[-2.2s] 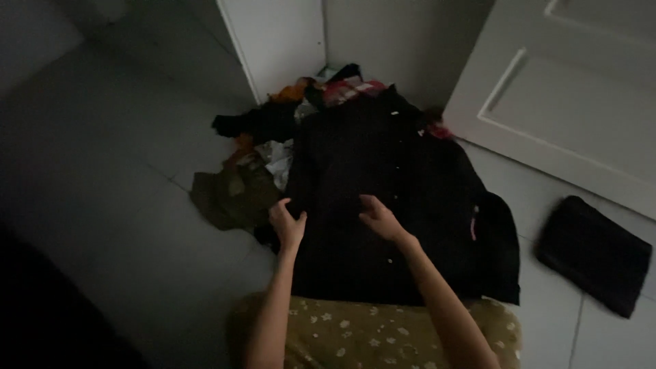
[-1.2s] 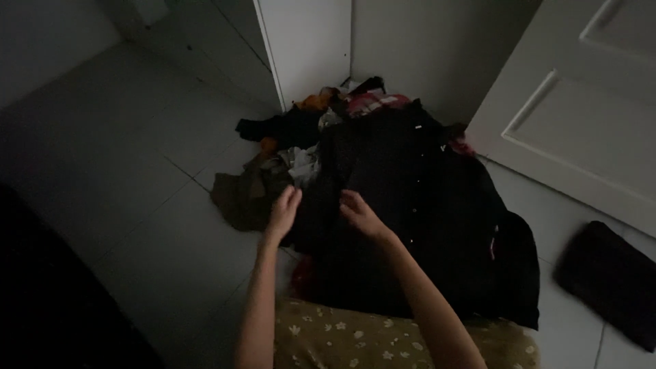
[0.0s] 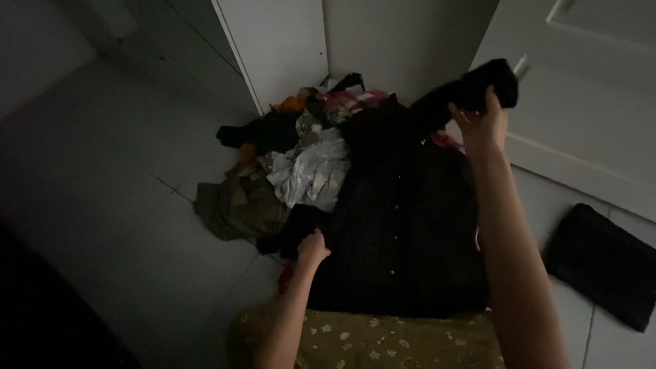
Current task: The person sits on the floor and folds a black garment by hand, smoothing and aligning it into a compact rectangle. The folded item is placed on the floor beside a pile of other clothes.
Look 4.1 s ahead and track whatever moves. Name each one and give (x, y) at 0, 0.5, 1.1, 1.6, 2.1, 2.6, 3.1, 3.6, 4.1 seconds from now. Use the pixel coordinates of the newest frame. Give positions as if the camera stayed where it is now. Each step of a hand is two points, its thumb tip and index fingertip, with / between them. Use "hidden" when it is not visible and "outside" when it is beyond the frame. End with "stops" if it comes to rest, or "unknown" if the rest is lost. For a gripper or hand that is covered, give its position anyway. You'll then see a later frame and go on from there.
black button-up shirt: (402, 213) (410, 213) (412, 215) (410, 207) (415, 208) (413, 207) (413, 208) (410, 209) (408, 206)
left hand: (329, 251)/(316, 230) (370, 300)/(358, 273) (360, 176)/(374, 156) (373, 128)/(372, 122) (375, 120)/(373, 107) (385, 133)/(382, 134) (375, 176)/(370, 191) (391, 192)/(375, 189) (382, 226)/(362, 215)
right hand: (487, 89)/(483, 89) (497, 130)/(499, 137) (519, 144)/(519, 145) (552, 168)/(555, 170) (567, 202)/(554, 208) (494, 180)/(511, 184) (383, 272)/(379, 269) (417, 204)/(431, 202) (398, 214)/(418, 213)

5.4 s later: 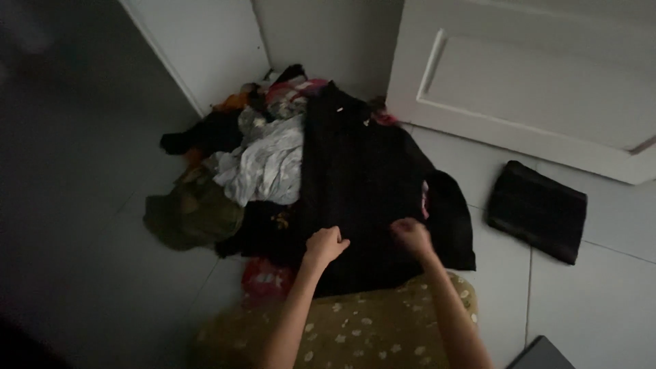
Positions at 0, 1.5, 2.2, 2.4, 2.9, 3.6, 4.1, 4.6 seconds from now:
black button-up shirt: (367, 193) (355, 192) (339, 195) (339, 194) (339, 191) (341, 186) (339, 189) (335, 190)
left hand: (348, 243)/(338, 244) (345, 125)/(342, 118) (278, 172)/(273, 175) (267, 165)/(263, 169) (305, 163)/(305, 153) (373, 278)/(378, 275) (364, 286)/(361, 277) (381, 249)/(362, 236)
right hand: (391, 228)/(394, 226) (394, 198)/(394, 185) (380, 228)/(388, 213) (377, 234)/(384, 222) (384, 247)/(379, 222) (407, 259)/(409, 253) (380, 275)/(387, 253) (378, 274)/(377, 263)

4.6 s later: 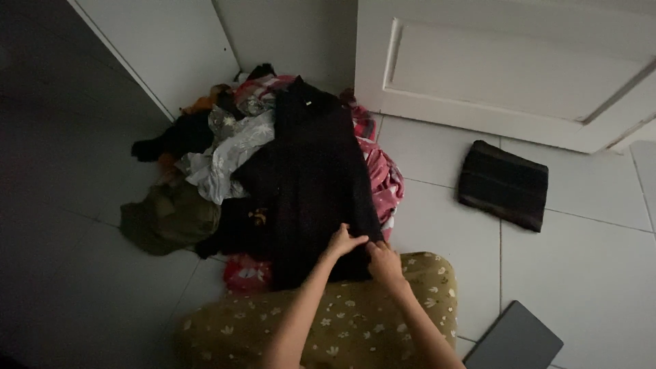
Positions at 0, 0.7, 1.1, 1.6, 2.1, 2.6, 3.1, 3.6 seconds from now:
left hand: (370, 235)/(351, 226) (359, 216)/(346, 202) (354, 165)/(350, 155) (336, 147)/(338, 135) (294, 149)/(292, 143) (292, 193)/(273, 163) (264, 189)/(279, 177) (259, 130)/(257, 122)
right hand: (370, 261)/(367, 250) (360, 274)/(356, 251) (353, 279)/(347, 253) (350, 275)/(346, 251) (353, 246)/(346, 241) (321, 216)/(315, 203) (316, 218)/(310, 208) (331, 204)/(327, 198)

